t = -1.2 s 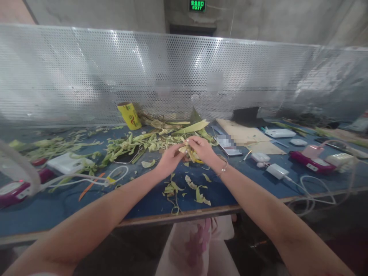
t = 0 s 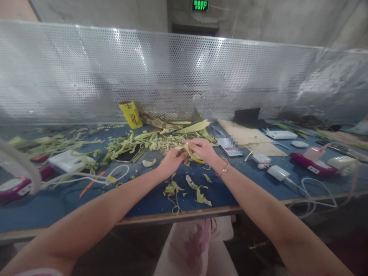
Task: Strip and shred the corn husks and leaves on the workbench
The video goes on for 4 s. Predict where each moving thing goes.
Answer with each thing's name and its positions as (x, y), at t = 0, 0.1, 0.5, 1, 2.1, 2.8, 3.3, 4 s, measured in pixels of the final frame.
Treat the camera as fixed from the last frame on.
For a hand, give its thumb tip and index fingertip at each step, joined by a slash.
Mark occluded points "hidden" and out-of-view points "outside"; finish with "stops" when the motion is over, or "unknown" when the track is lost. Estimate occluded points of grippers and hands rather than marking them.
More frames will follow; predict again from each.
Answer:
pale green corn husk bundle: (187, 151) (187, 151) (185, 150) (184, 147) (181, 148) stops
left hand: (189, 152)/(187, 161) (190, 154)/(187, 161) (192, 154)/(190, 152) (190, 152)/(192, 148) (185, 148)/(187, 146) (186, 147)/(188, 146) (187, 149)/(187, 147) (185, 148)/(185, 144)

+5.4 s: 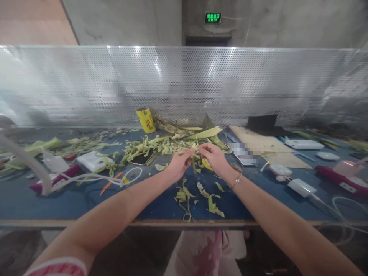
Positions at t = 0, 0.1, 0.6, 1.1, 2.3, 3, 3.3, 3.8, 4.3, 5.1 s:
pale green corn husk bundle: (194, 151) (194, 151) (195, 151) (194, 150) (193, 161) (188, 164) (189, 160) (192, 153) (193, 156) (192, 158)
left hand: (196, 149)/(191, 154) (196, 149)/(191, 155) (198, 150)/(195, 154) (197, 150)/(195, 153) (200, 154)/(195, 158) (198, 151)/(193, 159) (196, 147)/(195, 158) (196, 157)/(195, 152) (195, 160)/(196, 158) (195, 161)/(197, 160)
right hand: (198, 149)/(199, 150) (198, 149)/(199, 150) (198, 150)/(198, 151) (195, 154)/(195, 154) (196, 156)/(194, 154) (197, 159)/(194, 161) (200, 157)/(201, 163) (201, 156)/(202, 161) (200, 158)/(201, 161) (200, 162)/(203, 166)

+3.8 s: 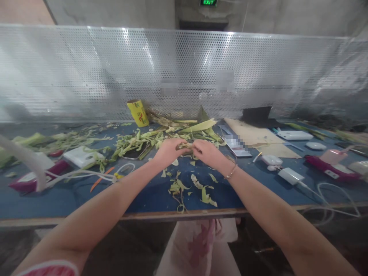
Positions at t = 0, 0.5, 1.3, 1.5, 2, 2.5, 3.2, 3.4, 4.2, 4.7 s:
pale green corn husk bundle: (185, 146) (186, 149) (185, 151) (186, 152) (186, 150) (180, 141) (181, 142) stops
left hand: (190, 150)/(188, 145) (189, 153)/(190, 151) (189, 154)/(190, 153) (187, 154)/(190, 154) (189, 154)/(191, 154) (183, 143)/(182, 144) (185, 145)/(184, 146) stops
right hand: (195, 149)/(196, 154) (194, 151)/(195, 154) (193, 155)/(196, 159) (193, 155)/(195, 160) (193, 150)/(193, 155) (224, 147)/(223, 147) (225, 128)/(222, 134) (225, 121)/(226, 127) (217, 129)/(217, 134) (217, 165)/(206, 166)

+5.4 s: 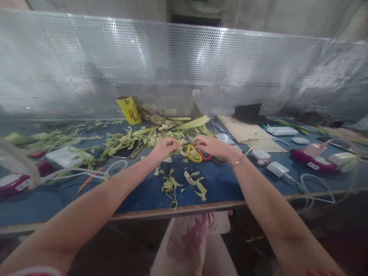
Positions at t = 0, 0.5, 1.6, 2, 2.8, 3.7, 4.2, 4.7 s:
pale green corn husk bundle: (177, 143) (177, 144) (183, 148) (183, 148) (183, 149) (188, 156) (188, 168) (188, 165)
left hand: (180, 146)/(178, 147) (181, 147)/(179, 148) (188, 146)/(185, 147) (186, 145)/(184, 146) (188, 145)/(185, 146) (190, 153)/(187, 156) (194, 166)/(192, 168) (192, 159)/(191, 161)
right hand: (197, 146)/(194, 147) (195, 138)/(198, 145) (189, 147)/(196, 151) (187, 146)/(196, 151) (186, 145)/(195, 150) (190, 148)/(187, 147) (190, 156)/(184, 161) (187, 149)/(186, 152)

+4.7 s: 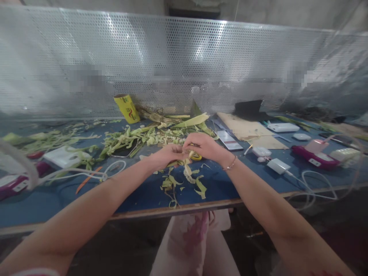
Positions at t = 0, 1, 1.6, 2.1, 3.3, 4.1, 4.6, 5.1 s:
pale green corn husk bundle: (187, 163) (187, 153) (187, 152) (181, 148) (182, 147) (186, 153) stops
left hand: (192, 157)/(190, 159) (187, 149)/(186, 151) (190, 149)/(185, 153) (184, 150)/(183, 152) (188, 150)/(184, 148) stops
right hand: (186, 147)/(185, 151) (189, 144)/(189, 146) (192, 143)/(182, 146) (182, 147)/(179, 143) (185, 144)/(184, 143) (187, 144)/(184, 144) (186, 144)/(187, 141) (188, 144)/(188, 139)

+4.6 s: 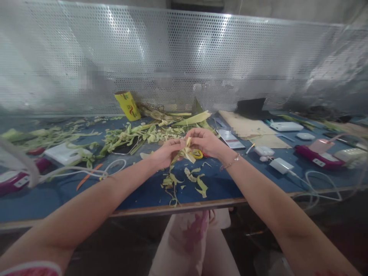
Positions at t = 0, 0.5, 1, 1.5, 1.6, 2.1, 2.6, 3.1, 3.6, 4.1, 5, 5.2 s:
pale green corn husk bundle: (187, 150) (188, 150) (187, 150) (186, 150) (186, 150) (185, 147) (184, 146) (185, 144) (184, 142) stops
left hand: (188, 145)/(188, 147) (188, 146)/(187, 148) (186, 146)/(185, 147) (186, 145)/(185, 147) (186, 145)/(184, 147) (186, 144)/(183, 145) (186, 143)/(182, 143) (186, 143)/(181, 142) (184, 144)/(185, 137) (184, 143)/(184, 136) (183, 141)/(183, 135) (182, 141)/(182, 134)
right hand: (187, 141)/(188, 139) (189, 142)/(189, 137) (189, 140)/(190, 137) (190, 140)/(190, 138) (190, 140)/(189, 138) (184, 146)/(188, 139) (186, 142)/(187, 138) (188, 143)/(186, 138) (189, 143)/(187, 137) (192, 142)/(190, 138) (188, 143)/(195, 148) (189, 142)/(194, 147)

